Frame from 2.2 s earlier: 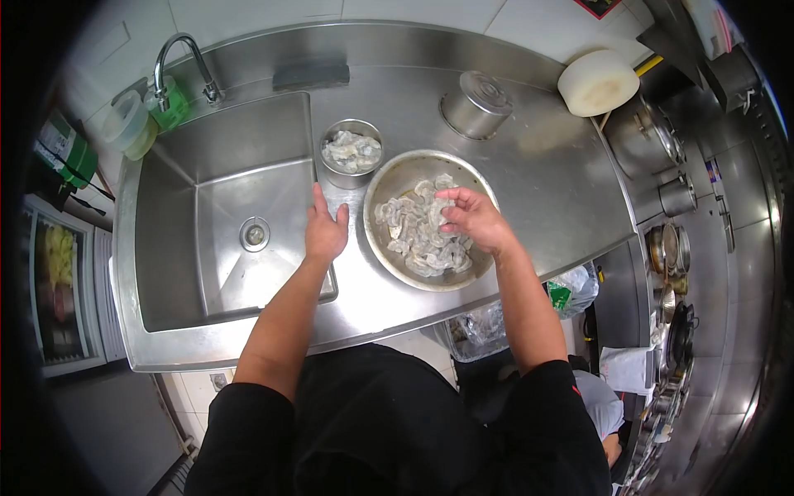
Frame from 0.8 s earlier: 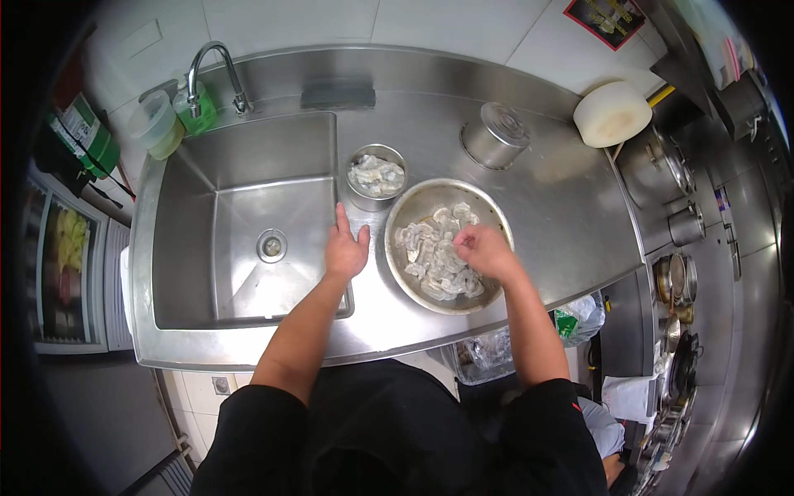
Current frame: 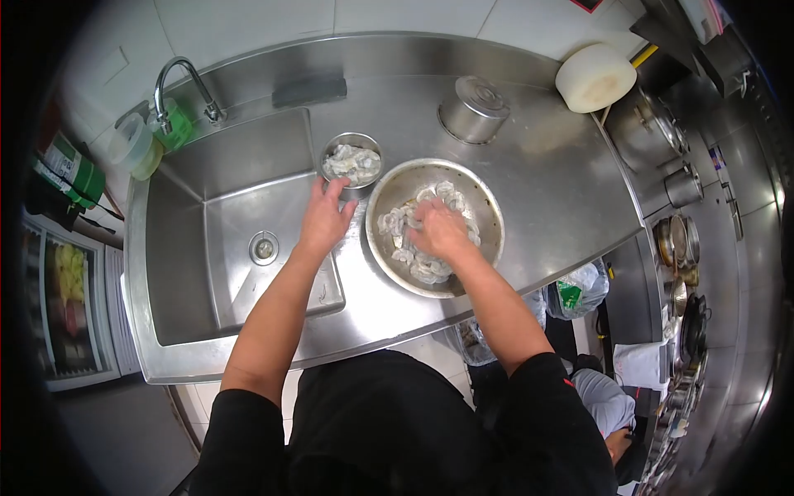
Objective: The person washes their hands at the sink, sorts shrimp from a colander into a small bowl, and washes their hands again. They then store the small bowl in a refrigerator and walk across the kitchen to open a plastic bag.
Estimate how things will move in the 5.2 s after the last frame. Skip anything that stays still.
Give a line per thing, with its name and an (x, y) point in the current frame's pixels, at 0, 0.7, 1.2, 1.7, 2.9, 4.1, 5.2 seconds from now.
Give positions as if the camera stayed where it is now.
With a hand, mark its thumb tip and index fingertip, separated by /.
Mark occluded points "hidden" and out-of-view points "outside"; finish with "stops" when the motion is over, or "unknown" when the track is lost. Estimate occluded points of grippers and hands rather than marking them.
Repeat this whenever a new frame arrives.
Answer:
raw peeled shrimp: hidden (451, 208) (390, 156) hidden hidden hidden hidden
left hand: (353, 203)/(344, 181) (357, 192)/(344, 182) (353, 193)/(345, 183) (354, 192)/(345, 183) (353, 193)/(343, 183) (353, 193)/(344, 183) (389, 244)/(382, 251)
right hand: (417, 232)/(423, 214) (458, 199)/(452, 201) (407, 157)/(404, 161) (436, 201)/(429, 203) (400, 242)/(397, 220) (436, 222)/(445, 199) (426, 197)/(437, 187)

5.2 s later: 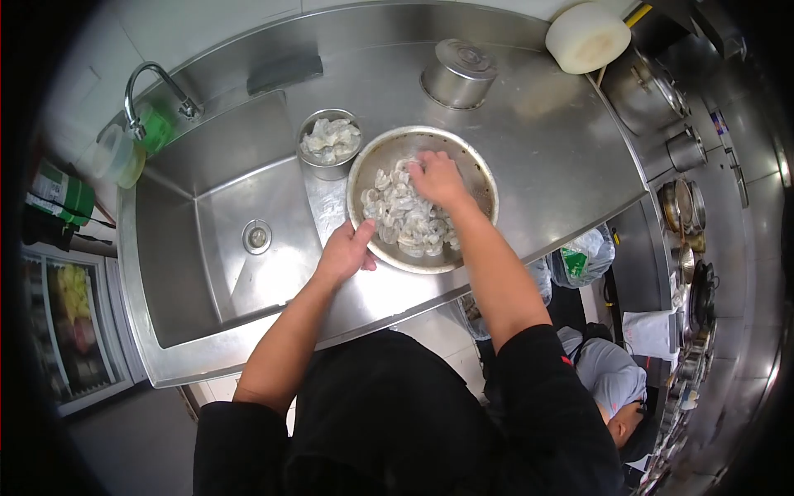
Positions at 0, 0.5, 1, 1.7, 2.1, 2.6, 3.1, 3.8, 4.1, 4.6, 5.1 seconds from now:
small steel bowl of shrimp: (330, 143) (330, 143) (330, 143) (330, 143) (331, 139) (330, 138) (296, 148) (132, 293) (139, 318) (128, 329) (127, 329)
raw peeled shrimp: hidden hidden hidden (441, 224) (450, 199) (455, 191) (501, 173) (430, 201) (437, 194) (270, 188) (186, 245)
left hand: (372, 220)/(368, 228) (367, 217)/(375, 228) (366, 215)/(375, 227) (331, 191)/(303, 160) (329, 176)/(324, 157) (332, 173)/(322, 161) (294, 175)/(283, 176) (134, 324)/(131, 323) (143, 342)/(142, 344) (135, 345)/(125, 332) (183, 250)/(190, 242)
right hand: (411, 167)/(423, 156) (415, 201)/(423, 197) (429, 188)/(439, 200) (443, 237)/(445, 229) (458, 188)/(453, 189) (456, 205)/(454, 191) (498, 165)/(490, 184) (437, 210)/(431, 203) (433, 206)/(438, 203) (265, 195)/(275, 188) (187, 240)/(190, 241)

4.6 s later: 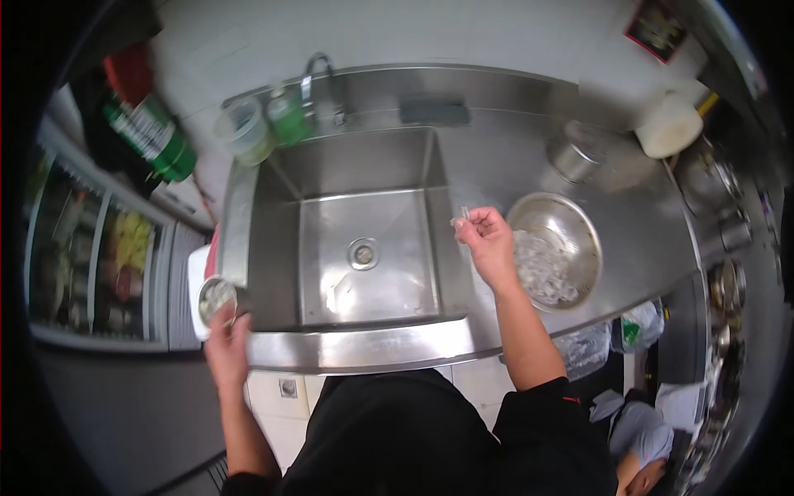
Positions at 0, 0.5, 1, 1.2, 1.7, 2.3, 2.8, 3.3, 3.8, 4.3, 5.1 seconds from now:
raw peeled shrimp: (464, 217) (350, 242) (324, 257) (302, 264) (286, 265) (321, 190) (336, 164) (461, 157) (544, 236) (558, 238) (561, 253)
left hand: (246, 321)/(232, 304) (349, 246)/(351, 240) (318, 259)/(324, 254) (298, 270)/(301, 263) (282, 266)/(287, 263) (322, 187)/(327, 189) (331, 153)/(334, 160) (311, 148)/(321, 146) (349, 170)/(356, 172) (329, 201)/(333, 201) (373, 190)/(369, 187)
right hand: (459, 222)/(467, 218) (356, 238)/(353, 240) (349, 208)/(348, 213) (341, 203)/(348, 205) (367, 239)/(376, 226) (292, 152)/(295, 154) (332, 166)/(333, 159) (459, 162)/(469, 160) (533, 239)/(543, 226) (553, 235)/(558, 237) (559, 253)/(566, 252)

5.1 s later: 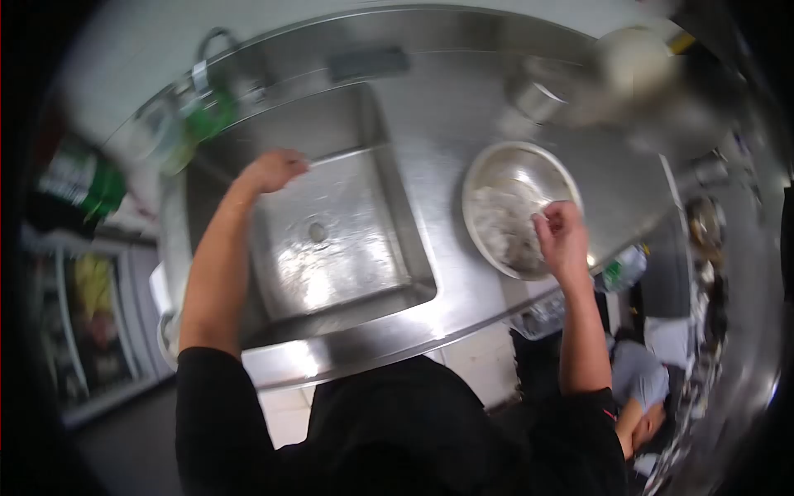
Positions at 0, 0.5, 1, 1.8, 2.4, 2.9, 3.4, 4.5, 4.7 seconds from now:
small steel bowl of shrimp: (169, 337) (169, 337) (182, 339) (128, 346) (117, 447) hidden hidden hidden hidden
left hand: (307, 171)/(303, 167) (130, 379)/(137, 391) (134, 466)/(132, 463) unknown
right hand: (538, 217)/(546, 216) (268, 340)/(244, 306) (210, 350)/(197, 339) (145, 355)/(133, 337) (120, 440)/(106, 429) unknown

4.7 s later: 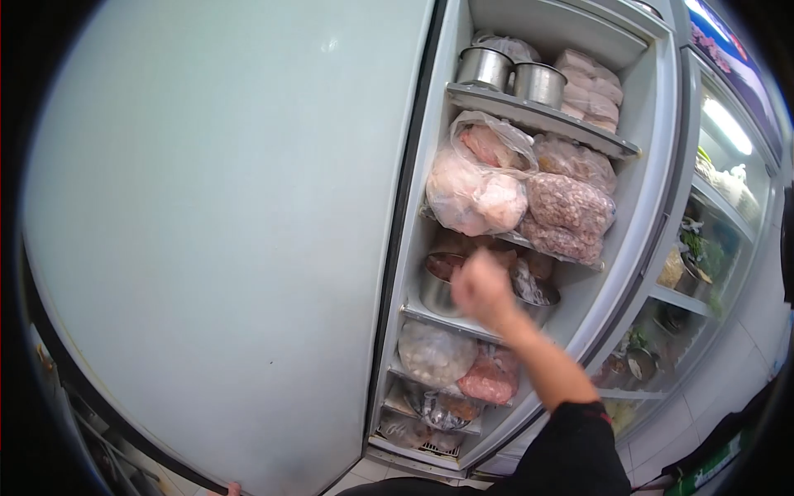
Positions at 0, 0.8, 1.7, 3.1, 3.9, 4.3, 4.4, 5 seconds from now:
gray refrigerator door: (223, 236) (243, 308) (489, 344) hidden hidden hidden hidden hidden
left hand: (236, 482)/(226, 478) outside outside (123, 462)/(130, 474) (94, 376)/(96, 385) (87, 346)/(90, 355) (84, 338)/(87, 347) (97, 252)/(98, 255)
right hand: (458, 278)/(468, 282) outside outside/(511, 480) (157, 355)/(161, 356) (150, 327)/(160, 327) (96, 286)/(98, 286) (91, 272)/(93, 272) (112, 227)/(114, 231)

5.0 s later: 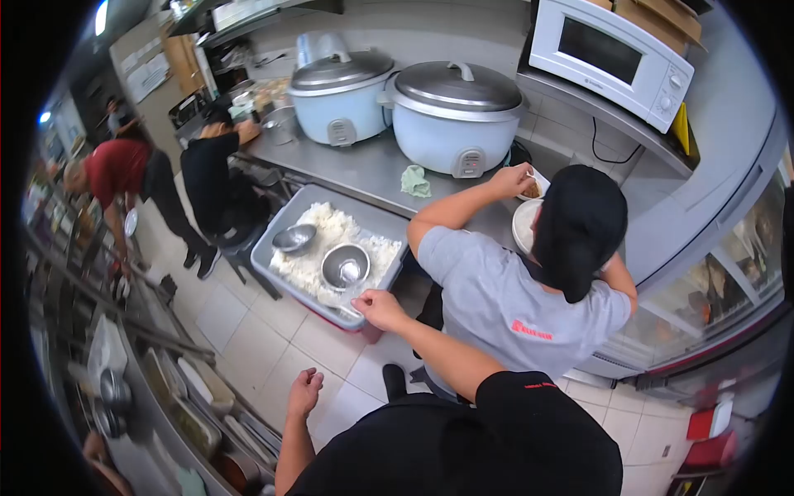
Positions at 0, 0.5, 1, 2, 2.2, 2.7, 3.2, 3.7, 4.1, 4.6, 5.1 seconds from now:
clear plastic bag: hidden hidden hidden hidden hidden (296, 74) (307, 245) (341, 285) (313, 332) (474, 435) (601, 475)
left hand: (320, 379)/(315, 375) (279, 263)/(282, 267) (277, 69)/(279, 68) (327, 40)/(327, 40) (315, 23)/(317, 21) (281, 115)/(286, 108) (291, 239)/(293, 234) (304, 319)/(308, 307) (289, 368)/(289, 359) (485, 484)/(480, 471) (605, 464)/(608, 449)
right hand: (352, 301)/(359, 304) (323, 207)/(329, 206) (328, 182)/(338, 159) (331, 188)/(341, 160) (330, 188)/(341, 161) (326, 184)/(340, 163) (298, 231)/(307, 243) (413, 218)/(434, 226) (418, 242)/(457, 241) (502, 467)/(490, 465) (613, 476)/(607, 471)

